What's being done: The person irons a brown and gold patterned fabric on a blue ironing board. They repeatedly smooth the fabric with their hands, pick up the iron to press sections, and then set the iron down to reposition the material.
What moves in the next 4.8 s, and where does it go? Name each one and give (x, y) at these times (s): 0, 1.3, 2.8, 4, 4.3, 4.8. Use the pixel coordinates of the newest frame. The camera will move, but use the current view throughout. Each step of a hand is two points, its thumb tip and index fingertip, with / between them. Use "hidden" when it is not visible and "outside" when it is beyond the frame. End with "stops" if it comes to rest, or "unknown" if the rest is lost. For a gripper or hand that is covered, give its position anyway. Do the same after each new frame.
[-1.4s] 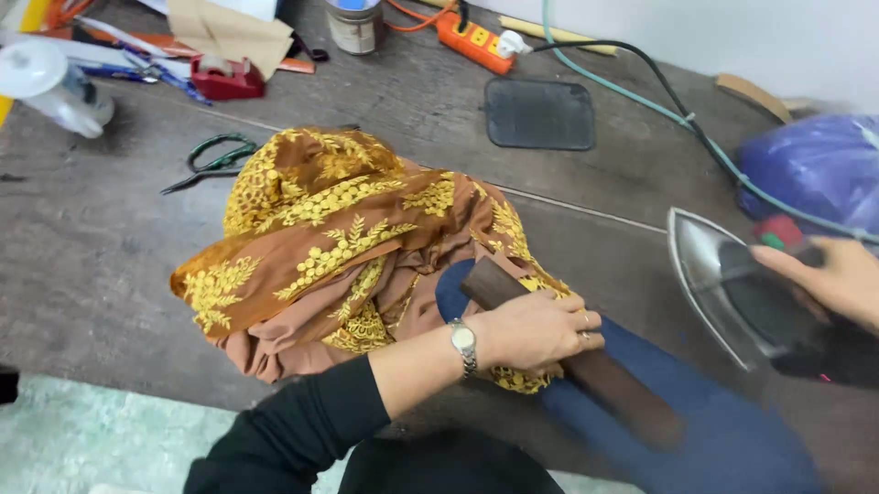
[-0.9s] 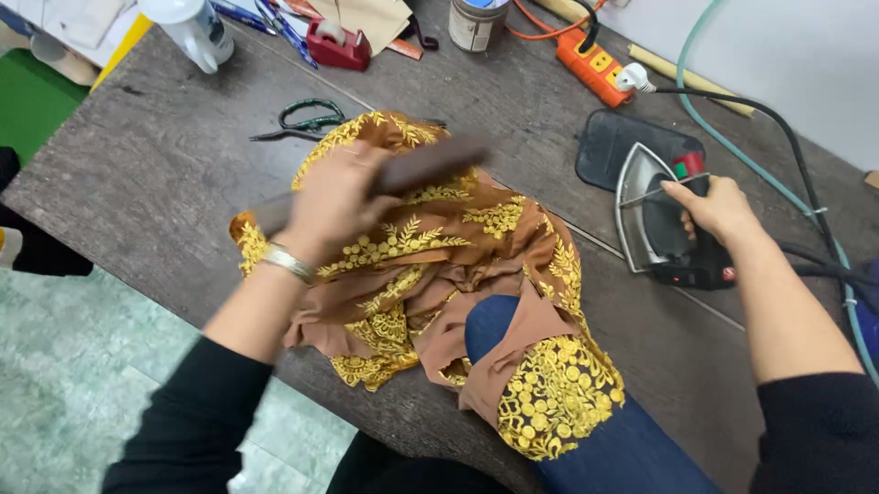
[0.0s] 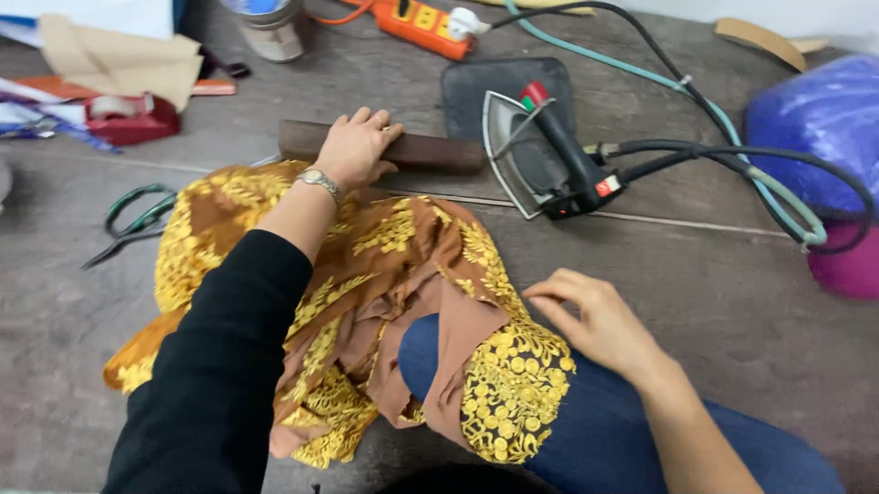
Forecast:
dark wooden pressing block: (382, 148) (396, 187) stops
brown and gold embroidered fabric: (350, 302) (304, 311) (294, 324) (305, 317) (306, 321) (304, 312)
left hand: (394, 171)/(399, 129) (427, 303)/(412, 292) (482, 443)/(452, 400) (466, 392)/(463, 367) (459, 399)/(488, 393) (439, 371)/(435, 332)
right hand: (535, 302)/(522, 296) (442, 429)/(455, 422) (525, 347)/(495, 331) (516, 316)/(514, 299) (518, 310)/(518, 292) (544, 338)/(534, 331)

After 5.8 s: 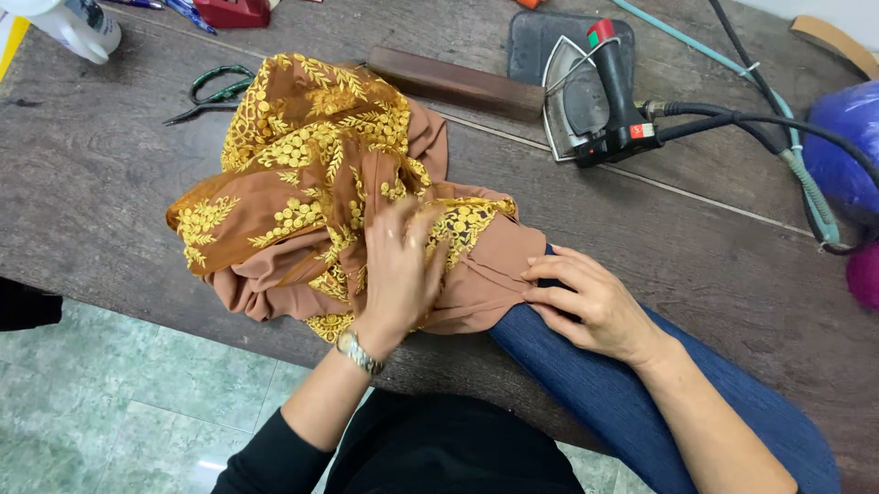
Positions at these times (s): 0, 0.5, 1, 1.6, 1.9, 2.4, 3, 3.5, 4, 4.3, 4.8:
left hand: (445, 242)/(443, 216) (463, 324)/(457, 312) (495, 360)/(496, 346) (518, 329)/(513, 322) (517, 327)/(510, 323) (511, 326)/(503, 320) (512, 330)/(496, 325) (522, 335)/(511, 327) (502, 338)/(483, 329) (482, 334)/(475, 323) (486, 333)/(488, 329)
right hand: (533, 304)/(525, 298) (552, 285)/(533, 280) (565, 281)/(541, 282) (528, 223)/(529, 225) (529, 234)/(530, 235) (552, 228)/(552, 231) (558, 257)/(555, 248) (562, 253)/(553, 253) (557, 269)/(549, 256) stops

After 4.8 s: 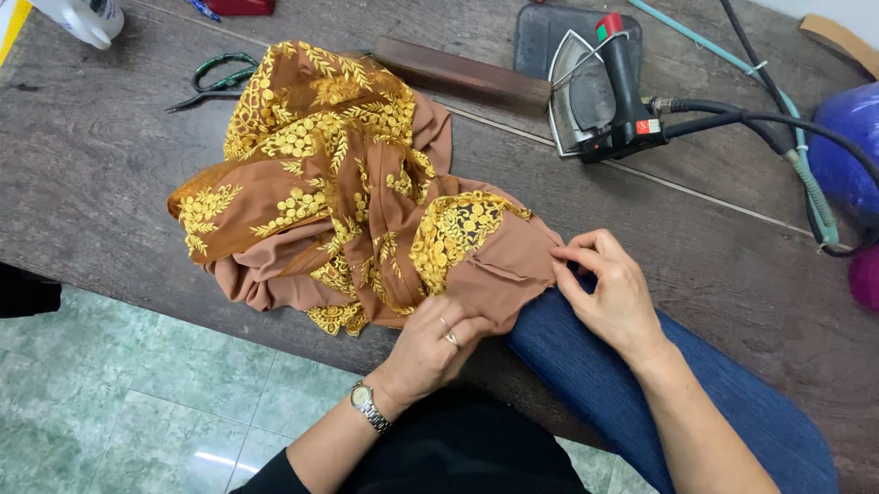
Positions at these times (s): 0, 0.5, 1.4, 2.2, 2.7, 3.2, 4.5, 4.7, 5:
steam iron with black handle: (604, 96) (604, 96) (604, 96) (604, 96) (604, 96) (604, 96) (603, 98) (597, 103) (674, 148)
left hand: (486, 328)/(488, 324) (515, 359)/(523, 351) (477, 279)/(473, 269) (486, 290)/(487, 270) (523, 314)/(526, 284) (517, 322)/(543, 293) (515, 332)/(551, 292) (513, 332)/(548, 291) (511, 338)/(548, 296)
right hand: (558, 269)/(552, 252) (527, 317)/(553, 252) (528, 325)/(555, 254) (528, 325)/(555, 255) (531, 325)/(556, 254) (535, 325)/(556, 253) (597, 50)/(600, 66) (599, 48)/(607, 74) (685, 84)/(681, 115)

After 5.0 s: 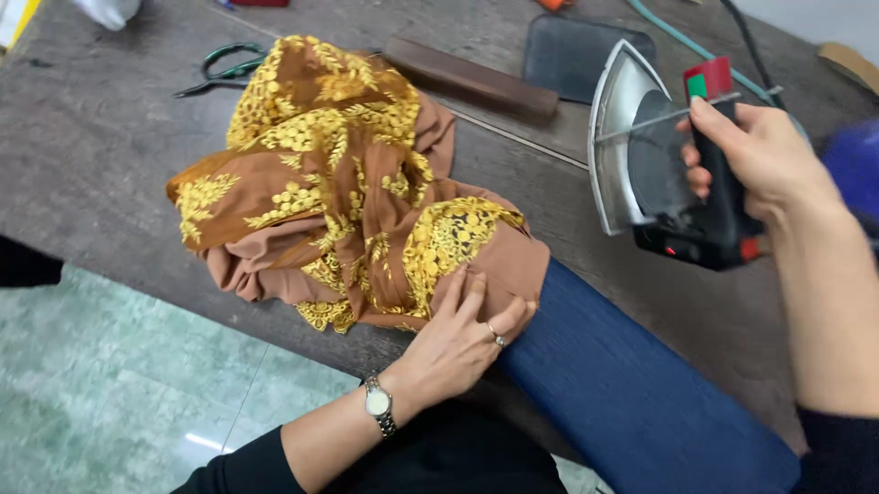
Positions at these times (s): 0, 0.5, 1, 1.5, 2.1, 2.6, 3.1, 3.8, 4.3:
steam iron with black handle: (673, 165) (675, 396) (644, 412) (640, 407) (640, 407) (639, 410) (633, 401) (618, 389) (601, 364)
left hand: (496, 344)/(536, 305) (490, 343)/(526, 320) (488, 340)/(529, 314) (485, 336)/(528, 312) (487, 334)/(525, 311) (494, 335)/(515, 310) (492, 338)/(532, 311) (478, 318)/(500, 286) (469, 315)/(487, 281)
right hand: (689, 100)/(684, 132) (723, 364)/(728, 401) (678, 396)/(693, 425) (671, 393)/(686, 419) (671, 396)/(689, 424) (669, 401)/(682, 422) (658, 397)/(661, 405) (630, 388)/(652, 386) (607, 376)/(644, 362)

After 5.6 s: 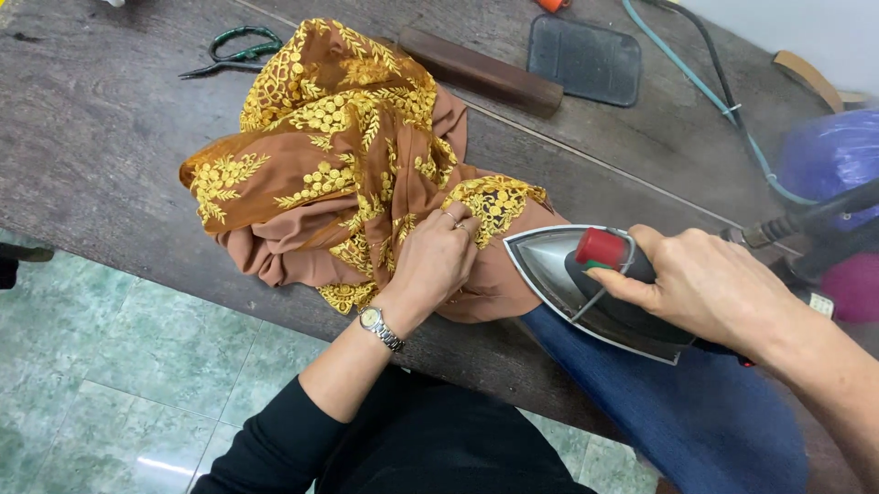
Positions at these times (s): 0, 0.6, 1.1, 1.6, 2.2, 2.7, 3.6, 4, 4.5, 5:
steam iron with black handle: (604, 285) (702, 230) (619, 108) (609, 98) stops
brown and gold embroidered fabric: (357, 178) (352, 179) (360, 165) (365, 163) (363, 181) (375, 174) (379, 171) (384, 163) (391, 165) (381, 171)
left hand: (473, 236)/(475, 227) (472, 239)/(476, 217) (470, 233)/(476, 211) (459, 241)/(457, 228) (438, 228)/(440, 225) (512, 248)/(477, 219) (498, 236)/(478, 207) (500, 210)/(507, 209) (546, 314)/(552, 298) (477, 275)/(464, 268)
right hand: (597, 283)/(641, 257) (714, 170)/(755, 213) (618, 56)/(629, 76) (587, 120)/(577, 114) (528, 188)/(519, 183) (570, 184)/(561, 177) (570, 199)/(547, 191) (580, 193)/(574, 188) (589, 202)/(577, 199) (535, 204)/(538, 201)

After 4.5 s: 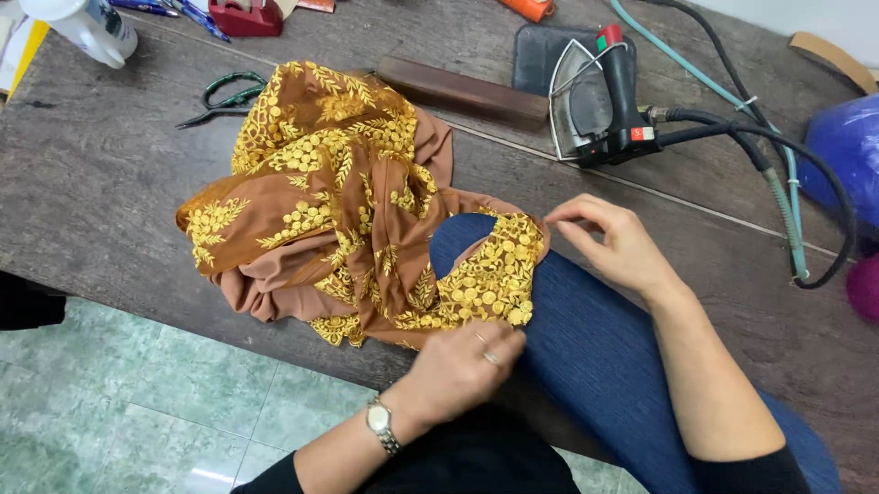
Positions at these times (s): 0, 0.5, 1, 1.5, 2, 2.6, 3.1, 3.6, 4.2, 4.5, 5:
brown and gold embroidered fabric: (346, 206) (341, 210) (334, 212) (328, 210) (329, 205) (326, 215) (323, 214) (320, 211) (321, 214) (327, 209) (328, 205)
left hand: (512, 349)/(517, 332) (448, 307)/(436, 299) (431, 257)/(444, 261) (440, 270)/(456, 279) (390, 226)/(419, 228) (476, 334)/(482, 311) (434, 289)/(451, 279) (423, 276)/(419, 269) (436, 273)/(446, 274) (420, 242)/(398, 202) (431, 308)/(429, 276)
right hand: (557, 226)/(544, 224) (499, 232)/(502, 230) (477, 214)/(472, 208) (448, 204)/(442, 200) (501, 204)/(494, 200) (459, 198)/(450, 202) (432, 227)/(458, 249) (473, 226)/(485, 237) (467, 216)/(465, 219) (472, 194)/(471, 195) (484, 265)/(464, 233)

